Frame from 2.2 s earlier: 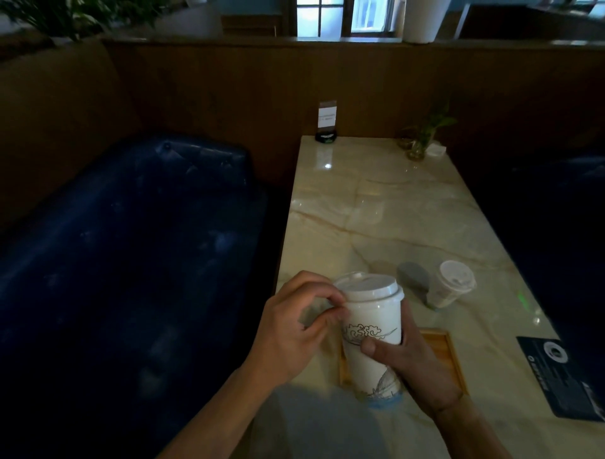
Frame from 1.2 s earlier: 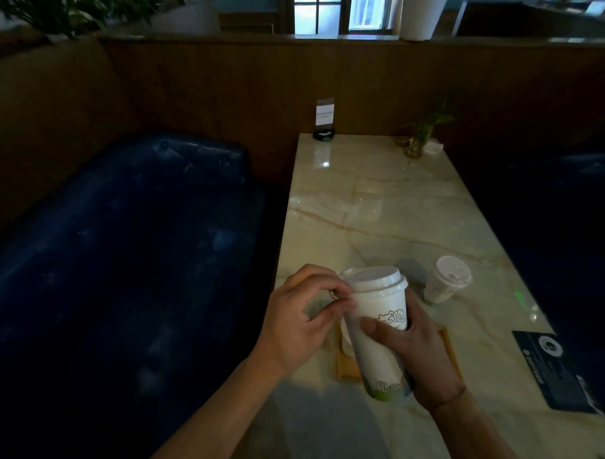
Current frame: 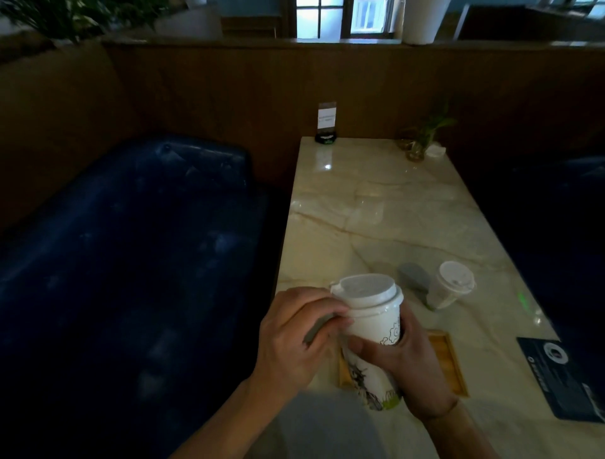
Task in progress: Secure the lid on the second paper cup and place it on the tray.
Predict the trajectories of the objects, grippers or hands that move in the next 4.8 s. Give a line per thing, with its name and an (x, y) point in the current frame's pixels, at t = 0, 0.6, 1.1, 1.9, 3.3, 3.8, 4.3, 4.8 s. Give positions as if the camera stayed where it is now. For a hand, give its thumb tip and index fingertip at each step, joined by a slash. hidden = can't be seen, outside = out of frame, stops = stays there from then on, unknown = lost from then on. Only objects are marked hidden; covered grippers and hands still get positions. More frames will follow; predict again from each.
white printed paper cup with lid: (372, 338) (359, 331) (367, 335) (368, 322) (368, 361) (363, 355) (366, 343) (374, 335)
left hand: (346, 312)/(343, 302) (345, 304)/(339, 294) (358, 311)/(351, 298) (346, 299)/(345, 293) (359, 316)/(358, 308) (349, 307)/(351, 307) (354, 296)/(357, 294) (365, 303)/(370, 292)
right hand: (348, 349)/(362, 295) (331, 340)/(358, 290) (335, 342)/(361, 295) (335, 324)/(371, 284) (336, 364)/(359, 318) (331, 351)/(352, 319) (338, 338)/(357, 303) (349, 333)/(365, 300)

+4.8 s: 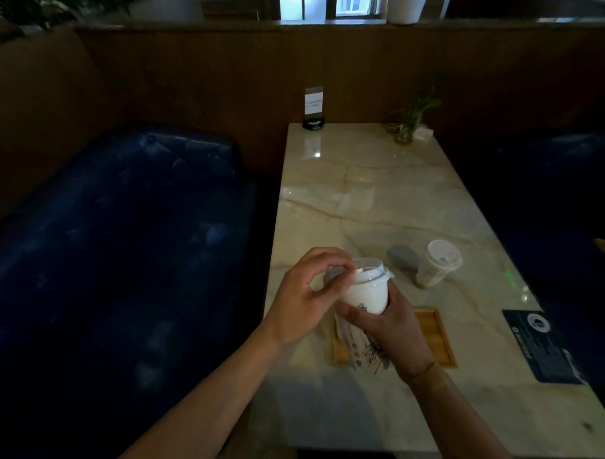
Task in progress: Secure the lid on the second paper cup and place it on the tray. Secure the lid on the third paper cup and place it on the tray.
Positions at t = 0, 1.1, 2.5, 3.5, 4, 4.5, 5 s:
white printed paper cup with lid: (362, 309) (418, 320) (402, 319) (410, 318) stops
white printed paper cup with lid: (438, 263) (438, 263) (438, 263) (438, 263) (440, 262) (440, 258) (465, 241)
left hand: (352, 279)/(357, 269) (418, 335)/(407, 317) (400, 340)/(395, 321) (437, 275)/(435, 259) (442, 268)/(445, 255) (442, 263)/(447, 254) (468, 236)/(471, 223)
right hand: (338, 309)/(353, 277) (413, 344)/(412, 305) (397, 347)/(399, 308) (460, 310)/(461, 293) (437, 288)/(445, 257) (434, 281)/(436, 258) (455, 254)/(459, 232)

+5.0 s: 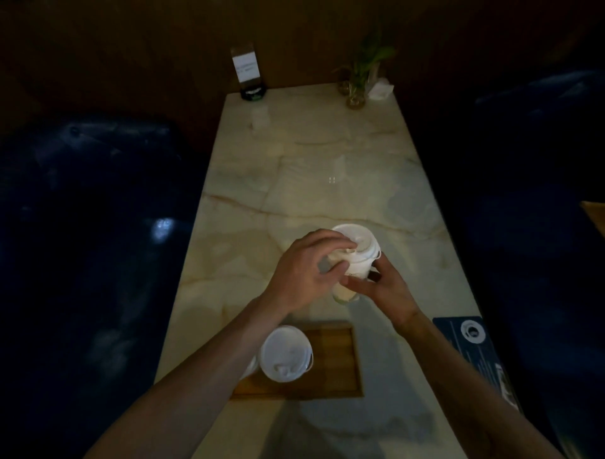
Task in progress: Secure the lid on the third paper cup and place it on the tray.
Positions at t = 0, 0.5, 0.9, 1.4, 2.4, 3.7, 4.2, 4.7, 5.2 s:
white printed paper cup with lid: (353, 262) (344, 298) (338, 308) (340, 316) (343, 332) (345, 322) (356, 330) (343, 305) (348, 312)
left hand: (345, 262)/(352, 244) (326, 268)/(327, 246) (314, 273)/(313, 257) (319, 281)/(321, 268) (319, 295)/(317, 285) (328, 289)/(325, 280) (332, 293)/(325, 282) (325, 277)/(319, 265) (335, 281)/(329, 262)
right hand: (341, 280)/(353, 247) (334, 299)/(352, 256) (312, 319)/(348, 266) (313, 323)/(346, 279) (314, 332)/(338, 295) (309, 325)/(353, 270) (327, 329)/(350, 280) (307, 314)/(349, 259) (314, 316)/(352, 262)

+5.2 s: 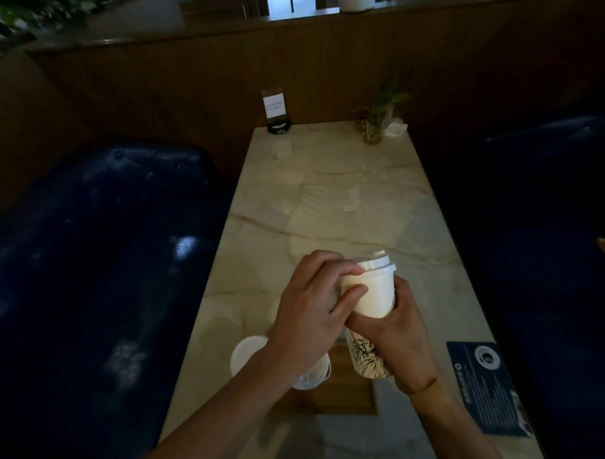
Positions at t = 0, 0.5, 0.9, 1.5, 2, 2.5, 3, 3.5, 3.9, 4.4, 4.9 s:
white printed paper cup with lid: (370, 314) (371, 319) (361, 317) (370, 311) (374, 329) (367, 307) (374, 310) (376, 316) (363, 303) (373, 305) (366, 316)
left hand: (360, 285)/(355, 270) (354, 286)/(349, 267) (346, 281)/(345, 272) (365, 281)/(360, 269) (353, 290)/(350, 279) (356, 283)/(352, 275) (367, 283)/(362, 271) (352, 284)/(345, 271) (349, 277)/(342, 269) (364, 282)/(355, 264) (337, 279)/(339, 271)
right hand: (341, 315)/(373, 273) (351, 324)/(357, 285) (339, 316)/(356, 279) (343, 304)/(365, 276) (359, 322)/(355, 293) (331, 310)/(361, 270) (349, 302)/(365, 279) (357, 309)/(367, 274) (334, 311)/(370, 259) (345, 308)/(368, 266) (346, 325)/(353, 275)

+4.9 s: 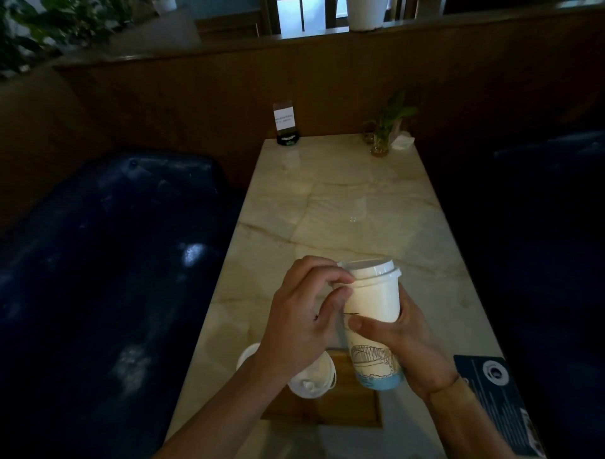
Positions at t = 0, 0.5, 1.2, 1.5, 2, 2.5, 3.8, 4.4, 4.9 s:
white printed paper cup with lid: (372, 323) (366, 315) (366, 322) (369, 316) (374, 313) (374, 322) (362, 325) (365, 332) (365, 336)
left hand: (344, 286)/(347, 278) (348, 283)/(348, 276) (348, 283)/(346, 275) (364, 283)/(361, 274) (373, 286)/(359, 274) (355, 291)/(347, 277) (344, 306)/(338, 289) (352, 298)/(354, 292) (351, 299)/(354, 293)
right hand: (353, 331)/(360, 283) (339, 308)/(372, 274) (341, 323)/(367, 280) (339, 314)/(370, 280) (345, 310)/(378, 273) (354, 329)/(368, 276) (334, 338)/(360, 282) (333, 335)/(365, 284) (336, 336)/(364, 292)

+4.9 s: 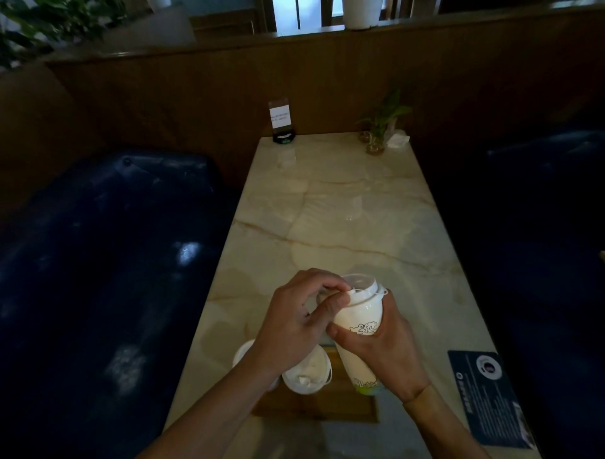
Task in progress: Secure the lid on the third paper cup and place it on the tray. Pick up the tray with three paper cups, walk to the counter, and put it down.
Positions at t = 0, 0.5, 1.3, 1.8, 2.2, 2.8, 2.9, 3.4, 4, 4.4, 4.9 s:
white printed paper cup with lid: (360, 330) (368, 340) (365, 344) (365, 363) (361, 374) stops
left hand: (346, 294)/(349, 287) (352, 300)/(354, 298) (368, 344)/(357, 309) (363, 380)/(358, 330) (352, 389)/(353, 340) (346, 387)/(346, 342) (346, 386)/(346, 341) (346, 388)/(346, 342) (342, 382)/(338, 339) outside/(279, 455) (228, 409)/(228, 396)
right hand: (331, 331)/(359, 287) (336, 335)/(367, 297) (360, 373)/(370, 324) (350, 388)/(365, 345) (345, 398)/(366, 350) (338, 395)/(350, 350) (339, 393)/(353, 342) (346, 396)/(359, 362) (362, 403)/(373, 363) (389, 424)/(393, 398) (378, 407)/(387, 393)

